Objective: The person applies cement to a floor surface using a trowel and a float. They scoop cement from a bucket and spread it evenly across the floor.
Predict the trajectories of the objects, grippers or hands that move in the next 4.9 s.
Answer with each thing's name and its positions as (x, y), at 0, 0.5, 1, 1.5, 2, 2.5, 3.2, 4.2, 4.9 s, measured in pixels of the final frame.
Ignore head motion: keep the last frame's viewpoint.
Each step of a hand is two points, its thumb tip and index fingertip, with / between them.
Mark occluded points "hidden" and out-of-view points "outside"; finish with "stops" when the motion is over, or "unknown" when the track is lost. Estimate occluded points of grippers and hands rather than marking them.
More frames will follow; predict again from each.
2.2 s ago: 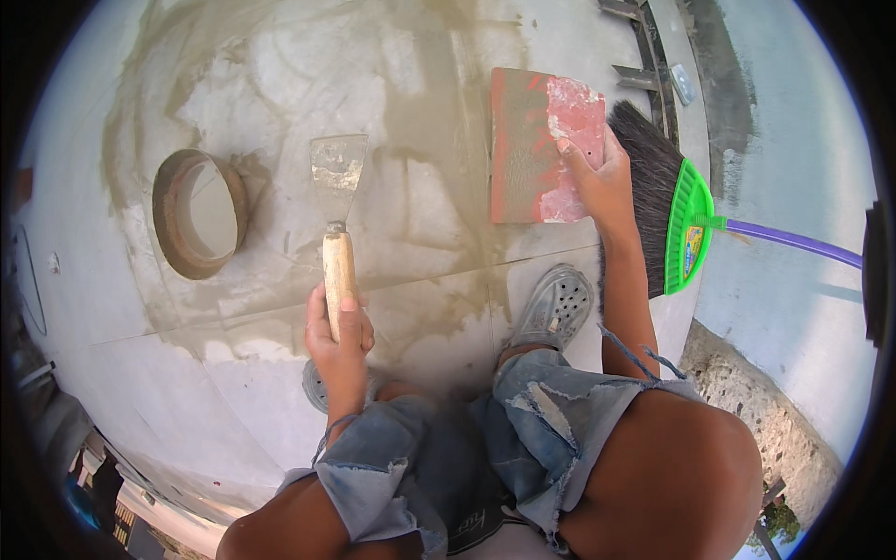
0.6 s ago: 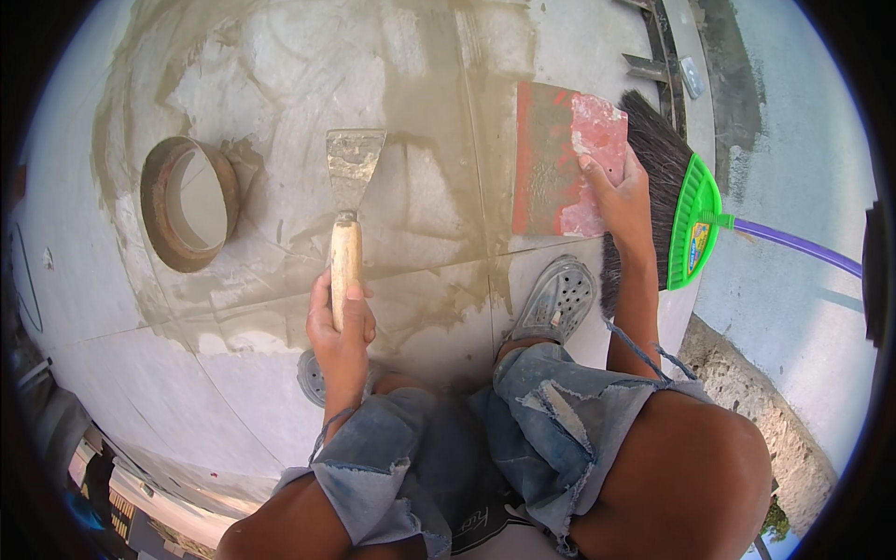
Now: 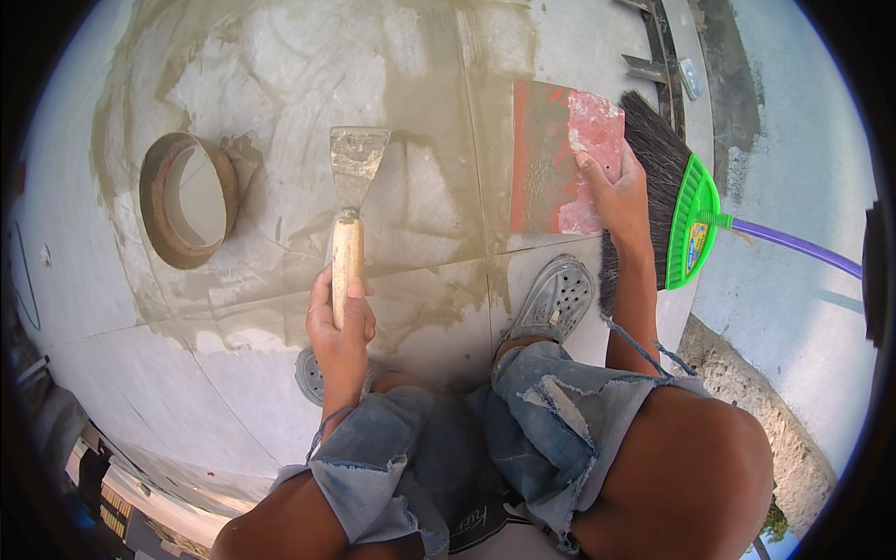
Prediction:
metal putty knife with wooden handle: (349, 216) (352, 215) (385, 177) (432, 167) (433, 192) (387, 202) hidden (383, 212) (380, 217)
wide red plastic spreader float: (564, 160) (564, 159) (561, 156) (560, 160) (560, 160) (533, 131) (549, 139) (540, 170) (534, 134)
left hand: (350, 279)/(350, 265) (358, 283)/(345, 262) (414, 243)/(399, 219) (435, 227)/(408, 202) (439, 251)/(414, 217) (396, 261)/(374, 235) unknown
right hand: (582, 155)/(590, 131) (582, 155)/(589, 132) (579, 154)/(588, 126) (578, 157)/(590, 129) (578, 157)/(590, 130) (557, 124)/(564, 101) (568, 136)/(577, 114) (560, 168)/(572, 142) (545, 129)/(551, 102)

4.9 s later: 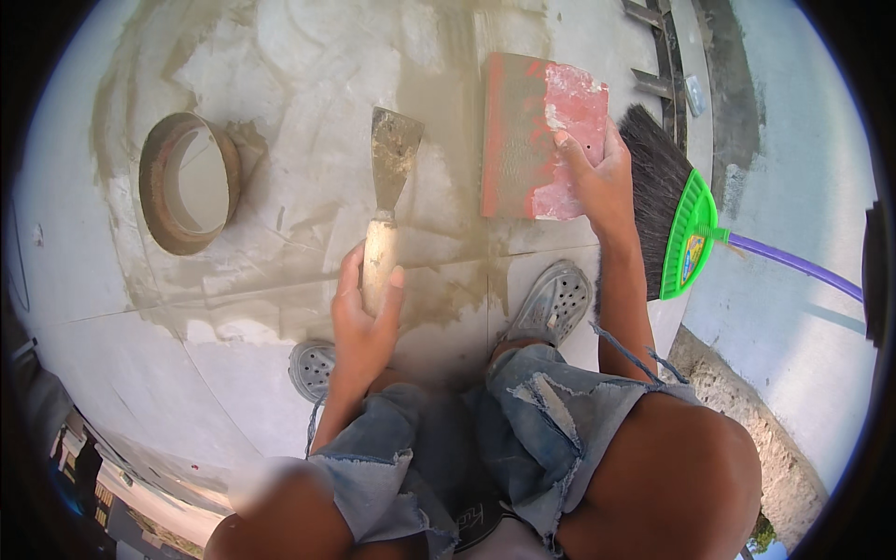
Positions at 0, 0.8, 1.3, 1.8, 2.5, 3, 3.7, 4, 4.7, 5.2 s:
metal putty knife with wooden handle: (384, 213) (370, 215) (368, 216) (375, 213) (380, 211) (385, 212) (382, 220) (388, 225) (358, 288) (358, 223)
wide red plastic spreader float: (543, 139) (573, 156) (530, 169) (584, 162) (548, 161) (563, 151) (548, 159) (562, 150) stops
left hand: (392, 272)/(370, 245) (381, 275)/(354, 245) (381, 279)/(358, 251) (385, 274)/(357, 244) (388, 273)/(362, 243) (394, 274)/(374, 246) (391, 274)/(383, 254) (395, 285)/(374, 255) (320, 369)/(311, 303) (354, 280)/(360, 261)
right hand: (554, 135)/(561, 108) (593, 154)/(599, 127) (547, 165)/(553, 136) (604, 163)/(611, 138) (573, 156)/(579, 132) (588, 153)/(594, 131) (569, 156)/(576, 133) (585, 149)/(591, 127) stops

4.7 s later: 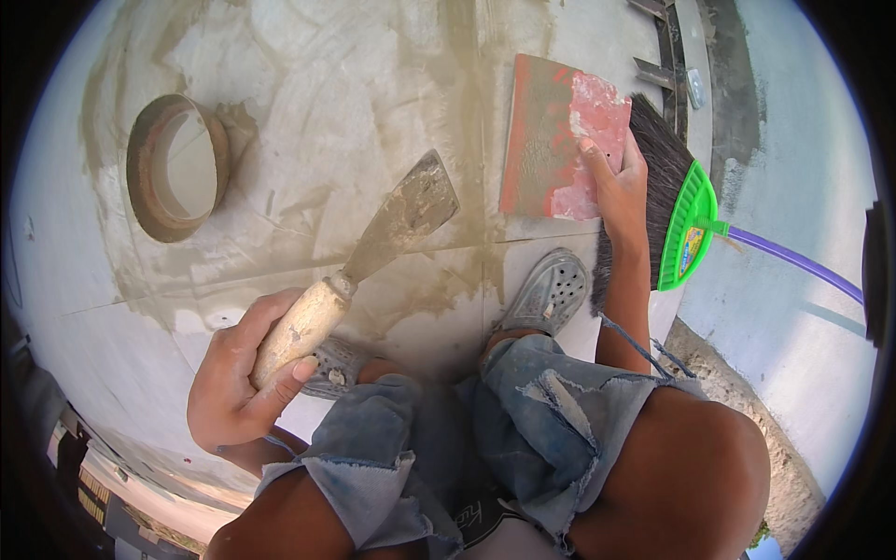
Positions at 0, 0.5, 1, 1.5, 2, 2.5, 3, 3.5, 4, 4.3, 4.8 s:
metal putty knife with wooden handle: (350, 274) (350, 207) (381, 201) (366, 203) (378, 200) (374, 180) (334, 181) (282, 229) (298, 241) (292, 241) (349, 168)
wide red plastic spreader float: (563, 140) (561, 141) (558, 141) (554, 145) (479, 130) (518, 73) (541, 64) (503, 5) outside outside (573, 27)
left hand: (309, 361)/(300, 291) (346, 267)/(352, 247) (391, 258)/(380, 236) (373, 261)/(361, 237) (382, 259)/(373, 237) (379, 240)/(372, 215) (339, 239)/(340, 226) (296, 290)/(294, 275) (308, 298)/(308, 289) (305, 293)/(304, 282) (350, 221)/(350, 213)
right hand: (587, 140)/(594, 114) (582, 141)/(589, 117) (585, 139)/(593, 118) (579, 143)/(585, 119) (503, 118)/(517, 86) (533, 65)/(547, 39) (559, 66)/(582, 48) outside outside outside (595, 27)/(604, 5)

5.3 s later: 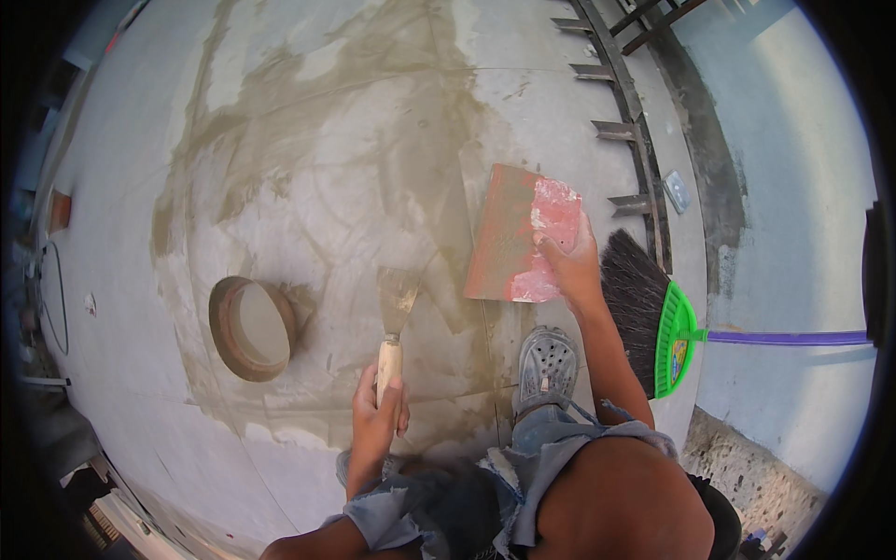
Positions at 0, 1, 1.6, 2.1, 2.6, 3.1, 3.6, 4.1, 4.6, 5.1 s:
metal putty knife with wooden handle: (392, 337) (380, 333) (378, 334) (383, 330) (351, 332) (372, 326) (375, 327) (380, 331) (380, 330) (369, 336)
wide red plastic spreader float: (522, 237) (426, 260) (477, 189) (439, 253) (476, 228) (472, 195) (478, 157) (481, 206) (523, 215) (436, 223)
left hand: (395, 377)/(395, 365) (386, 373)/(385, 361) (383, 374)/(383, 363) (389, 370)/(390, 360) (362, 369)/(362, 356) (386, 369)/(383, 351) (389, 370)/(387, 355) (392, 372)/(388, 354) (391, 371)/(387, 356) (378, 375)/(379, 363)
right hand: (541, 236)/(555, 204) (440, 256)/(457, 211) (492, 180)/(510, 139) (459, 244)/(470, 198) (483, 217)/(493, 175) (482, 185)/(491, 143) (490, 144)/(495, 111) (498, 195)/(509, 158) (551, 212)/(565, 187) (453, 209)/(470, 171)

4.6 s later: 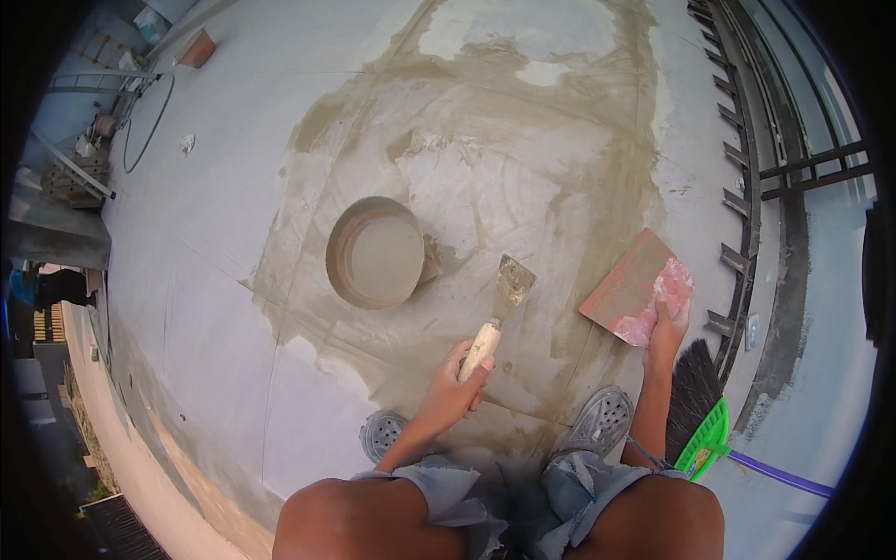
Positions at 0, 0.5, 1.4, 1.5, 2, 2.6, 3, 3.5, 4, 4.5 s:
metal putty knife with wooden handle: (496, 322) (485, 322) (477, 325) (472, 325) (477, 320) (482, 319) (478, 320) stops
wide red plastic spreader float: (637, 290) (577, 260) (633, 292) (625, 287) (584, 256) (556, 360) (647, 308) (624, 168) (605, 221) (609, 255)
left hand: (490, 361)/(485, 347) (478, 359)/(477, 350) (471, 360)/(469, 355) (466, 361)/(464, 357) (470, 357)/(469, 351) (475, 356)/(472, 350) (472, 357)/(471, 350) stops
right hand: (661, 297)/(677, 283) (597, 256)/(619, 233) (652, 299)/(668, 288) (639, 292)/(657, 281) (605, 257)/(626, 238) (580, 364)/(600, 332) (661, 312)/(686, 288) (654, 183)/(644, 167) (640, 213)/(617, 202) (637, 253)/(610, 244)

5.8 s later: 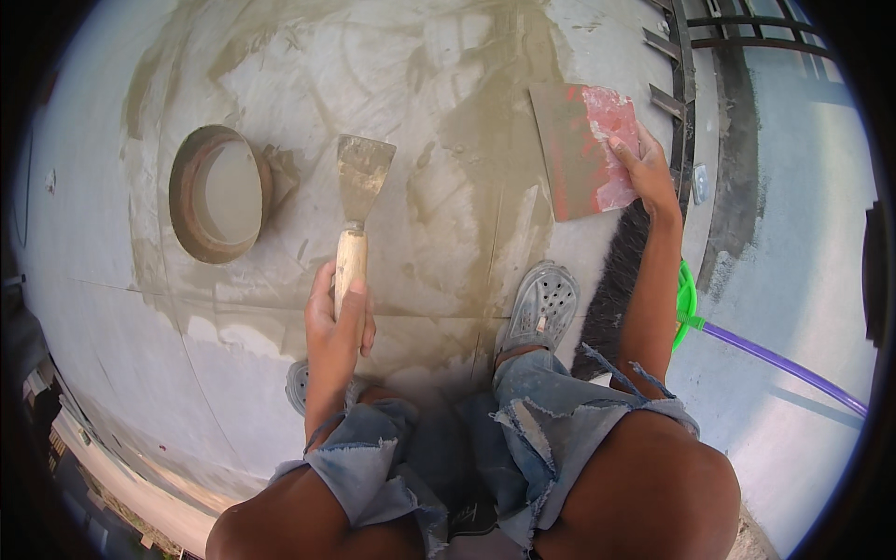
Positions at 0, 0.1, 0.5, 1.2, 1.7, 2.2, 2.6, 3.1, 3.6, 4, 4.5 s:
wide red plastic spreader float: (587, 150) (575, 163) (545, 182) (548, 152) (495, 172) (511, 198) (590, 196) (573, 194) (553, 203) (528, 212) (552, 138)
right hand: (606, 139)/(608, 117) (597, 147)/(599, 125) (573, 164)/(575, 140) (573, 143)/(576, 124) (513, 161)/(521, 143) (539, 195)/(549, 171) (617, 194)/(624, 175) (598, 193)/(604, 174) (582, 201)/(593, 180) (549, 212)/(561, 184) (577, 141)/(598, 114)

